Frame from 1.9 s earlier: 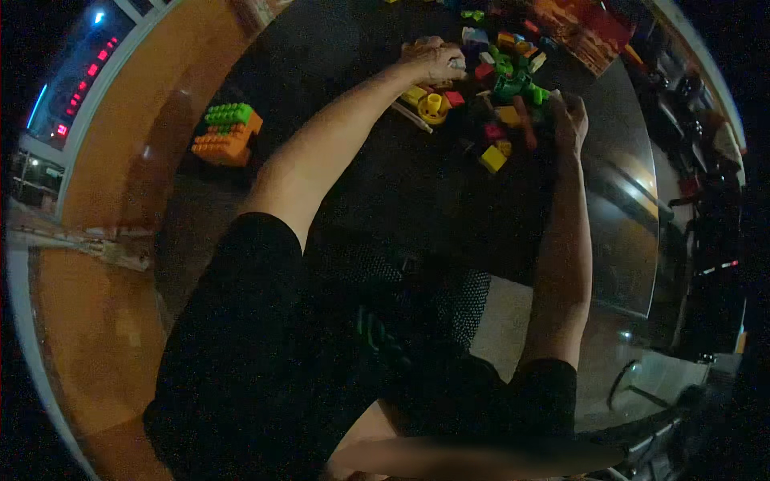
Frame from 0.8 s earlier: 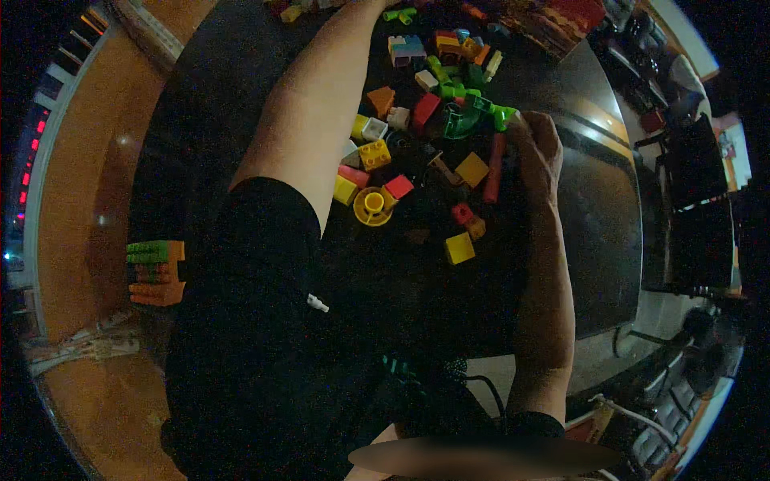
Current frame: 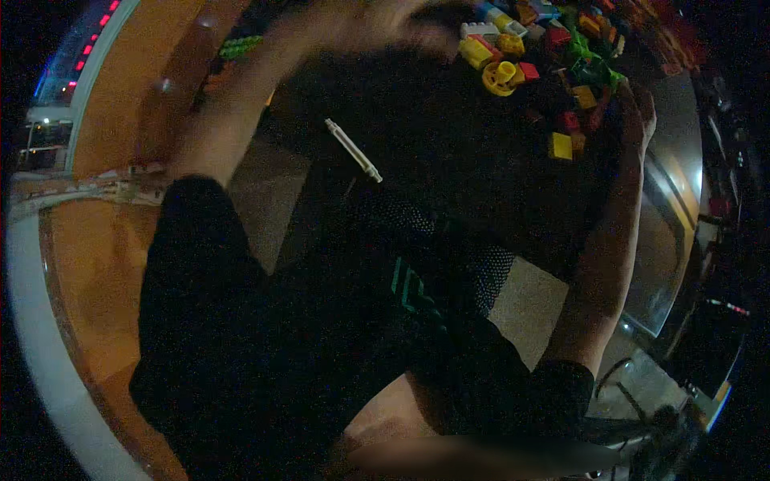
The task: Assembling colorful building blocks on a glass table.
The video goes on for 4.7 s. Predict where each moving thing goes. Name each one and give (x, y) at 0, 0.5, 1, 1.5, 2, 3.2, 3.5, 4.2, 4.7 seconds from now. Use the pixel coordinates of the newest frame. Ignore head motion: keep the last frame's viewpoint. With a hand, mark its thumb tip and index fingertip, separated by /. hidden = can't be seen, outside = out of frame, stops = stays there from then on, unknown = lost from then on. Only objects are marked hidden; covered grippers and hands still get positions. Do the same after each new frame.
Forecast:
long white block: (479, 30) (479, 30) (479, 30) (482, 36) (510, 21) (519, 37) (522, 37) outside (480, 27)
small white block: hidden hidden hidden hidden (612, 66) (560, 47) (560, 47) (586, 49) (638, 111)
left hand: (455, 53)/(476, 0) (422, 114)/(430, 87) outside (492, 41)/(478, 24) (515, 34)/(515, 10) (537, 65)/(532, 34) (537, 62)/(533, 31) (500, 9)/outside (483, 39)/(488, 21)
right hand: (622, 81)/(627, 80) (621, 85)/(626, 85) (620, 81)/(625, 81) (624, 83)/(628, 78) (624, 76)/(629, 60) (575, 65)/(567, 48) (559, 70)/(566, 48) (600, 65)/(605, 49) (636, 104)/(650, 97)

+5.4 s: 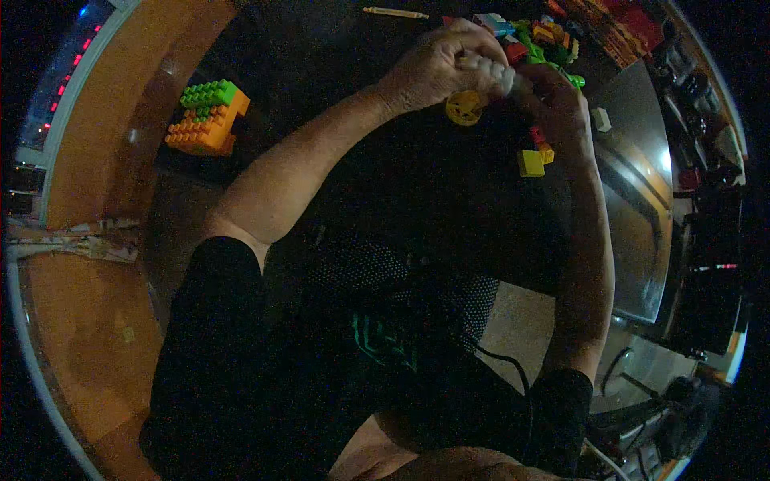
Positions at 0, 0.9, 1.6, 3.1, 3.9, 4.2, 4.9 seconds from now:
long white block: (486, 72) (483, 49) (488, 44) (496, 60) (553, 42) (497, 67) (479, 43)
small blue block: hidden (521, 61) (501, 65) (515, 78) (560, 63) (542, 59) (499, 55)
yellow and white block piece: hidden (527, 85) (507, 87) hidden (550, 83) (542, 85) (521, 92)
left hand: (496, 92)/(500, 66) (501, 75)/(492, 43) (492, 58)/(487, 40) (502, 83)/(500, 59) (458, 19)/(458, 13) (505, 87)/(505, 62) (489, 54)/(486, 48)
right hand: (521, 87)/(524, 67) (534, 81)/(524, 61) (506, 83)/(512, 68) (508, 91)/(514, 67) (548, 78)/(539, 64) (509, 87)/(507, 71) (525, 78)/(521, 63)

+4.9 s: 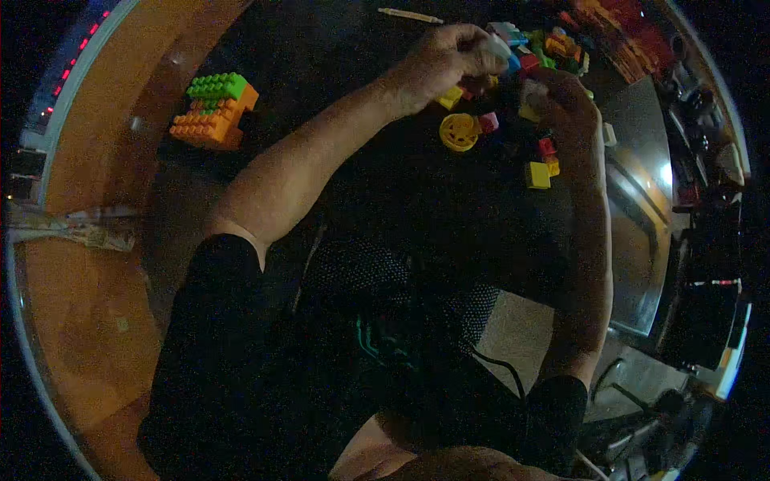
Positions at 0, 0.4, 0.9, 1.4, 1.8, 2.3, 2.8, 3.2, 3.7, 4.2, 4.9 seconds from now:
long white block: (493, 51) (505, 86) (516, 60) (494, 45) (541, 82) (546, 75) (528, 76) (525, 78) (519, 83) (531, 86) (550, 76)
small blue block: (510, 63) hidden hidden hidden (517, 86) (521, 83) (510, 93) (509, 97) (501, 106) (514, 109) (536, 98)
yellow and white block piece: (531, 101) (547, 82) (564, 80) (522, 93) (511, 74) (497, 53) (499, 61) (497, 65) (496, 74) (506, 78) (488, 45)
left hand: (503, 62)/(499, 55) (511, 110)/(508, 77) (518, 96)/(516, 72) (504, 63)/(517, 65) (531, 102)/(529, 80) (503, 62)/(507, 47) (506, 75)/(503, 57) (507, 78)/(506, 65) (506, 91)/(503, 67) (521, 97)/(513, 72) (506, 63)/(496, 42)
right hand: (537, 89)/(533, 73) (554, 90)/(567, 61) (575, 83)/(571, 59) (532, 96)/(541, 63) (546, 92)/(548, 66) (546, 86)/(550, 69) (526, 92)/(530, 70) (525, 98)/(528, 80) (519, 103)/(523, 86) (526, 97)/(533, 68) (549, 90)/(553, 65)

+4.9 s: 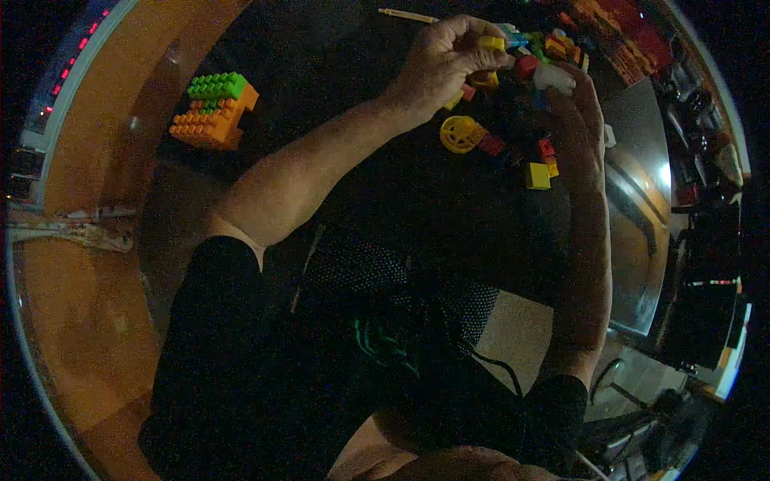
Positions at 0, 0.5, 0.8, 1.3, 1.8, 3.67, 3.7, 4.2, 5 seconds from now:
long white block: (553, 78) (516, 93) (519, 92) (518, 89) (517, 93) hidden hidden hidden (426, 37)
small blue block: (539, 100) hidden hidden hidden hidden hidden hidden hidden (431, 43)
yellow and white block piece: (492, 46) (504, 56) (509, 63) (511, 64) (507, 67) (491, 41) (490, 41) (491, 51) (417, 10)
blue, pink and white block stack: (514, 36) (514, 36) (514, 36) (514, 36) (514, 36) (517, 55) (517, 55) (512, 59) (451, 18)
left hand: (510, 64)/(501, 43) (514, 63)/(509, 46) (512, 80)/(509, 59) (509, 71)/(512, 53) (509, 77)/(503, 63) (505, 64)/(503, 39) (505, 63)/(502, 39) (510, 78)/(503, 49) (437, 17)/(433, 15)
right hand: (552, 92)/(556, 67) (523, 109)/(530, 80) (525, 103)/(534, 77) (522, 101)/(531, 81) (520, 104)/(529, 88) (546, 71)/(555, 49) (544, 70)/(553, 47) (527, 76)/(539, 52) (610, 114)/(611, 103)

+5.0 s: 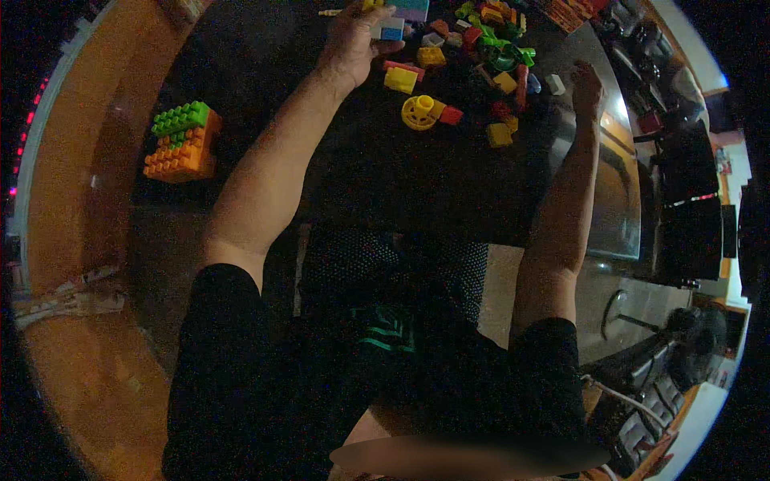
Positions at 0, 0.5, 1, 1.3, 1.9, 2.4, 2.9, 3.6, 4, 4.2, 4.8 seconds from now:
long white block: (384, 29) (408, 14) (399, 9) (427, 32) (433, 46) hidden hidden hidden hidden hidden hidden
small blue block: (390, 34) (424, 16) (416, 9) hidden hidden hidden hidden hidden hidden hidden hidden
yellow and white block piece: (372, 5) (388, 5) (406, 5) (418, 6) (431, 21) (456, 44) (456, 46) hidden hidden hidden hidden
blue, pink and white block stack: (408, 8) (422, 4) outside outside outside (438, 14) (439, 18) (436, 15) (437, 19) (431, 22) (404, 7)
left hand: (392, 9)/(387, 7) outside outside (427, 7)/outside (445, 33)/(433, 8) (464, 67)/(431, 4) (464, 63)/(432, 9) (459, 51)/outside (446, 28)/outside (447, 31)/(428, 2) outside
right hand: (568, 70)/(567, 59) (580, 92)/(587, 84) (454, 53)/(445, 35) (465, 52)/(462, 40) (479, 51)/(476, 34) (481, 44)/(478, 27) (476, 39)/(479, 23) (467, 42)/(471, 29) (462, 45)/(468, 27) (456, 38)/(460, 23) (533, 43)/(535, 28)

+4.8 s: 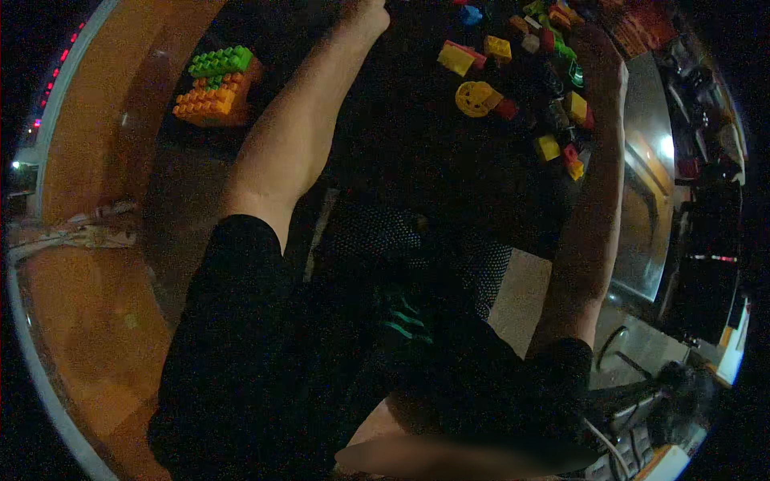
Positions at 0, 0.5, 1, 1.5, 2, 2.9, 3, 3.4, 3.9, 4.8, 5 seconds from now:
long white block: hidden (434, 14) (469, 42) (464, 44) (478, 59) (475, 28) (475, 25) hidden hidden hidden hidden
yellow and white block piece: hidden (445, 1) (487, 31) (483, 34) (498, 41) hidden hidden hidden hidden hidden hidden
blue, pink and white block stack: outside outside outside outside (469, 19) (489, 7) outside hidden hidden hidden hidden
yellow square block: (455, 59) (452, 61) (513, 7) (509, 13) (519, 6) outside outside hidden hidden hidden hidden
orange and yellow block cluster: (564, 16) (564, 16) (564, 16) (564, 16) (564, 16) (564, 16) (564, 16) (564, 16) (564, 16) (483, 20) (485, 26)
left hand: outside outside (484, 21)/outside (487, 31)/outside outside/(475, 4) (481, 2)/outside outside outside outside (469, 34)/(450, 2) (469, 34)/(456, 7)
right hand: (571, 39)/(574, 25) (457, 57)/(455, 40) (517, 17)/(521, 3) (504, 28)/(514, 17) (520, 24)/(519, 3) (471, 47)/(488, 11) (483, 33)/(497, 14) unknown

